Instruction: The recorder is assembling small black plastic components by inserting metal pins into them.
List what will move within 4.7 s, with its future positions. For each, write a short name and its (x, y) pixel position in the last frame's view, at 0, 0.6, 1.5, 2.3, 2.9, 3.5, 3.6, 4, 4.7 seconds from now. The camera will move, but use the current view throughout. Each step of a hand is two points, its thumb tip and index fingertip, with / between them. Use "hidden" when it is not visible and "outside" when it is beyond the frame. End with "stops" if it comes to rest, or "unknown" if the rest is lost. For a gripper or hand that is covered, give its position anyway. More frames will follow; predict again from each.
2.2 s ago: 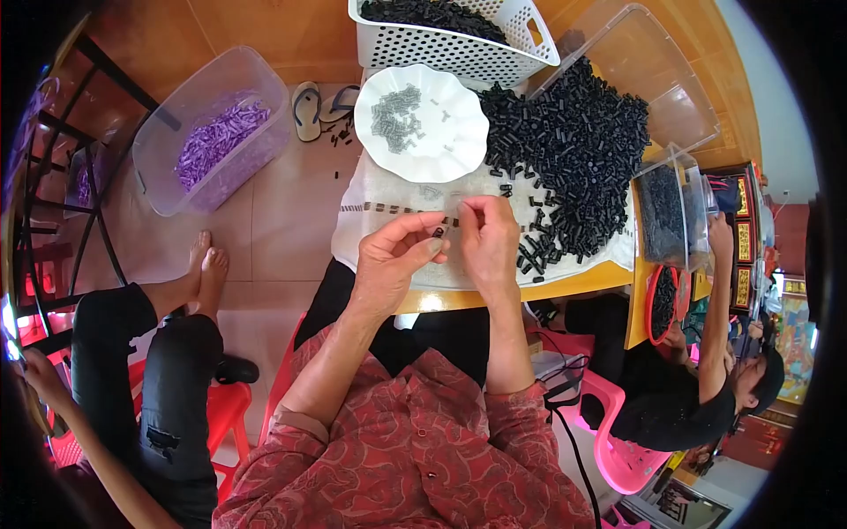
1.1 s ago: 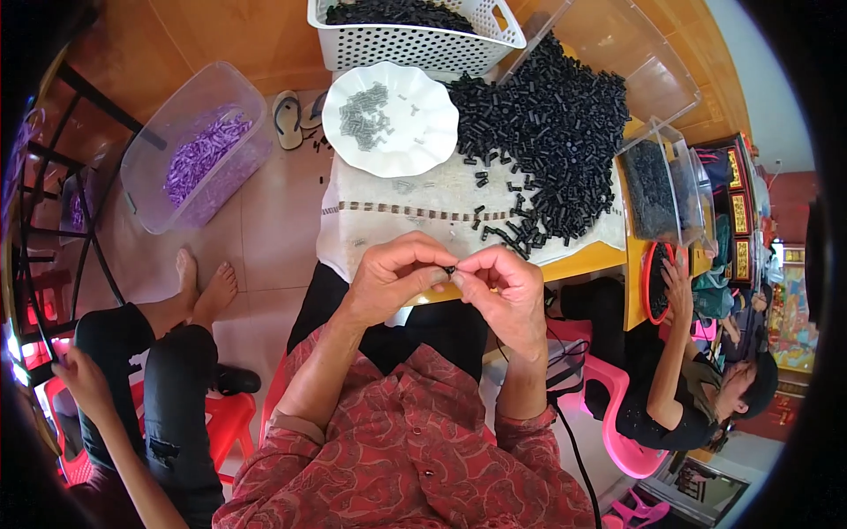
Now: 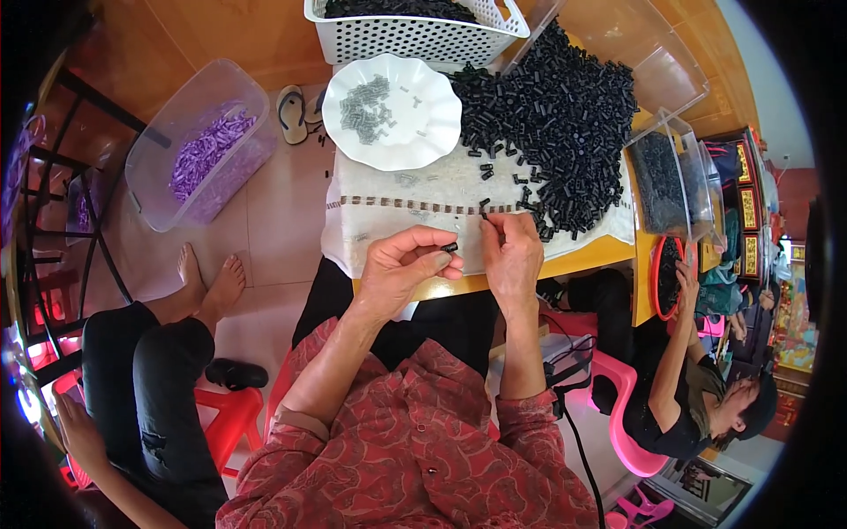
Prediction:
small black plastic plunger: (483, 213) (472, 250) (463, 256) (460, 260) (458, 262) stops
left hand: (443, 256)/(452, 238) (437, 253)/(448, 237) (442, 258)/(452, 242) (443, 262)/(453, 256) (434, 257)/(441, 242) (437, 257)/(446, 245) (436, 256)/(443, 232) (437, 252)/(437, 220) (454, 281)/(454, 235)
right hand: (489, 225)/(494, 220) (478, 261)/(484, 243) (471, 260)/(470, 254) (461, 267)/(463, 265) (468, 268)/(463, 257) (465, 270)/(469, 247) (460, 266)/(466, 233) (454, 276)/(454, 239) (456, 270)/(465, 244)

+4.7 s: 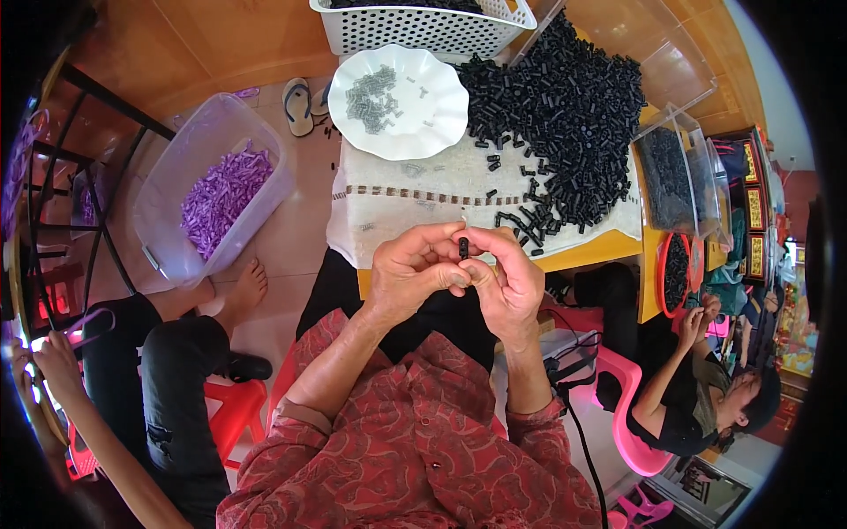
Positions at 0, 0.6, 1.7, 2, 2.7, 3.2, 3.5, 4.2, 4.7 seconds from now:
small black plastic barrel: hidden hidden hidden hidden (498, 218) (486, 196) (480, 203) (466, 223) (451, 229)
left hand: (461, 271)/(461, 225) (464, 268)/(461, 211) (439, 46)/(435, 48) (429, 168)/(427, 165) (420, 178)/(415, 176) (418, 184)/(409, 183) (422, 191)/(424, 183) (441, 213)/(446, 204) (440, 223)/(445, 214)
right hand: (463, 260)/(472, 234) (468, 254)/(481, 227) (466, 253)/(469, 234) (477, 240)/(478, 225) (509, 223)/(510, 214) (501, 171)/(505, 163) (492, 181)/(496, 173) (473, 228)/(476, 214) (456, 235)/(459, 226)

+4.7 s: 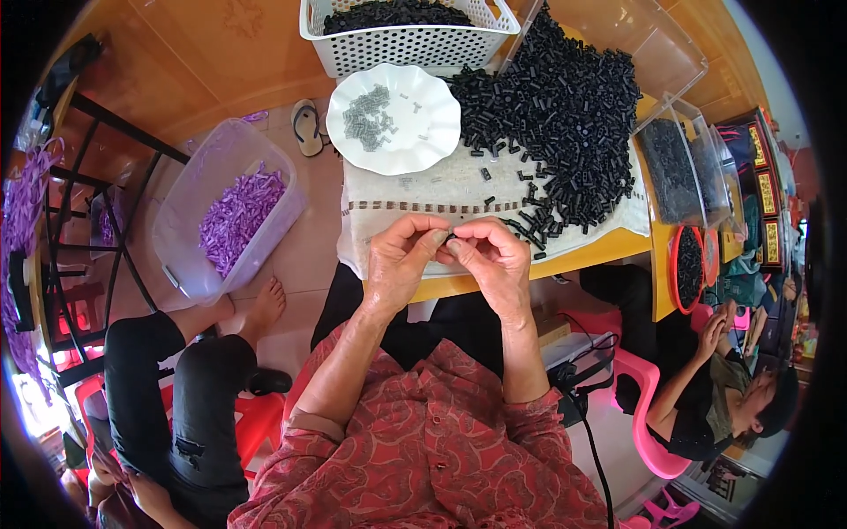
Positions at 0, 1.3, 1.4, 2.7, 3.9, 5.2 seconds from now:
small black plastic barrel: (450, 238) (449, 239) (449, 238) (448, 243) (452, 245) (387, 212)
left hand: (439, 233)/(444, 224) (443, 249)/(446, 231) (443, 250)/(446, 231) (437, 243)/(450, 235) (442, 249)/(450, 233) (375, 218)/(387, 204)

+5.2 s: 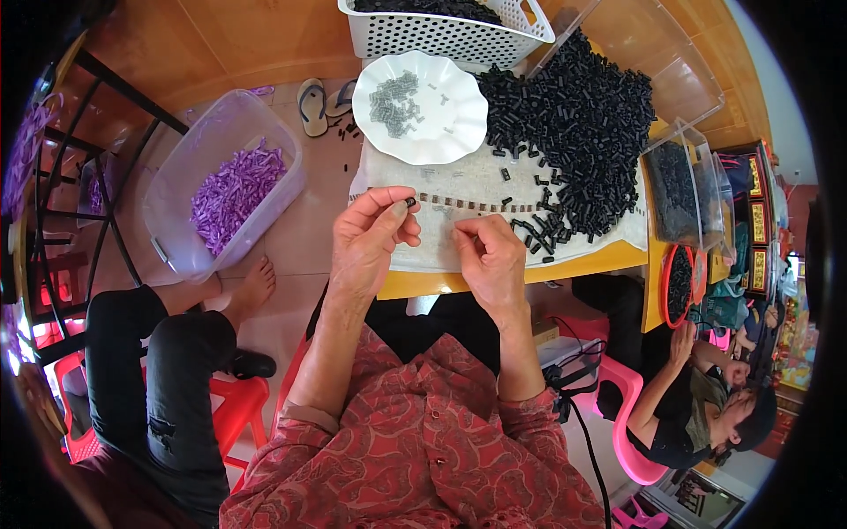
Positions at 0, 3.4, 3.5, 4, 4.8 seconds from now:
small black plastic barrel: (410, 201) (453, 229) (454, 231) (456, 233) (458, 239)
small black plastic plunger: (507, 200) (480, 232) (474, 237) (474, 238) (466, 242)
left hand: (398, 207)/(410, 193) (441, 231)/(451, 221) (443, 233)/(453, 223) (445, 234)/(455, 224) (449, 238)/(460, 230)
right hand: (463, 236)/(464, 230) (484, 242)/(482, 232) (480, 246)/(478, 235) stops

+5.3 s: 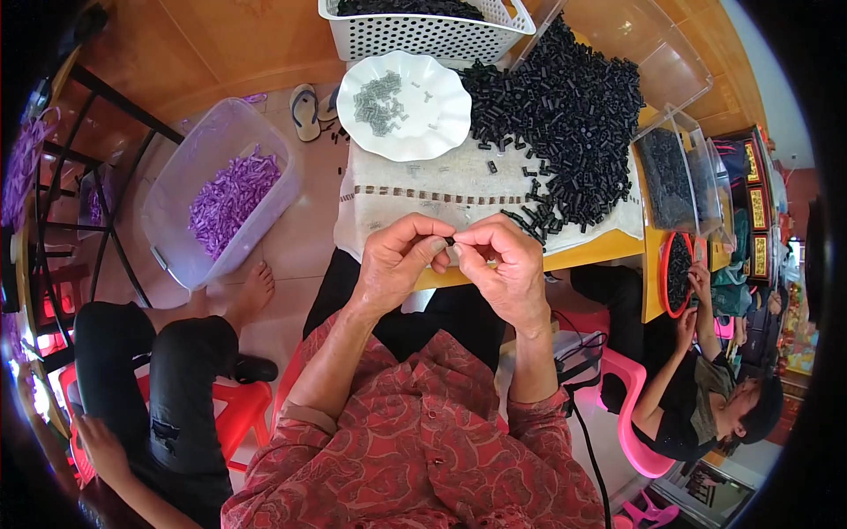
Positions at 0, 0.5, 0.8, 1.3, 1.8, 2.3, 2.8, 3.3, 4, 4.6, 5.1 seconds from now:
left hand: (439, 240)/(449, 232) (441, 241)/(449, 225) (438, 240)/(444, 220) (436, 238)/(436, 201) (436, 236)/(447, 210) (438, 235)/(448, 209) (459, 278)/(456, 214) (452, 274)/(448, 217) (445, 246)/(451, 209) (426, 227)/(435, 213) (426, 225)/(436, 213)
right hand: (464, 246)/(465, 239) (466, 254)/(469, 238) (462, 254)/(462, 223) (451, 261)/(443, 225) (449, 259)/(450, 220) (448, 258)/(455, 215) (453, 261)/(463, 229) (446, 261)/(457, 225) (446, 262)/(457, 222) (454, 245)/(460, 238) (450, 246)/(459, 241)

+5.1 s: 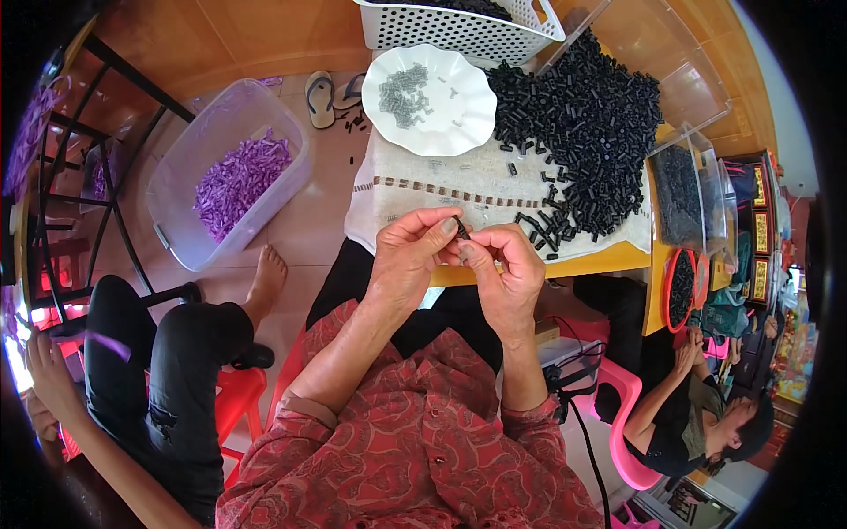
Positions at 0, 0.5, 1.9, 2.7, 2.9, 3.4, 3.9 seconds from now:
small black plastic barrel: (459, 226) (459, 228) (467, 238) (471, 236) (472, 239) (472, 231) outside
left hand: (446, 222)/(456, 210) (447, 225)/(456, 211) (467, 267)/(470, 219) (462, 245)/(468, 208) (464, 246)/(470, 210) (458, 223)/(465, 204) outside
right hand: (468, 245)/(478, 240) (469, 241)/(480, 220) (463, 260)/(478, 229) (472, 258)/(487, 225) (479, 257)/(487, 226) (475, 249)/(487, 222) (471, 270)/(471, 257)

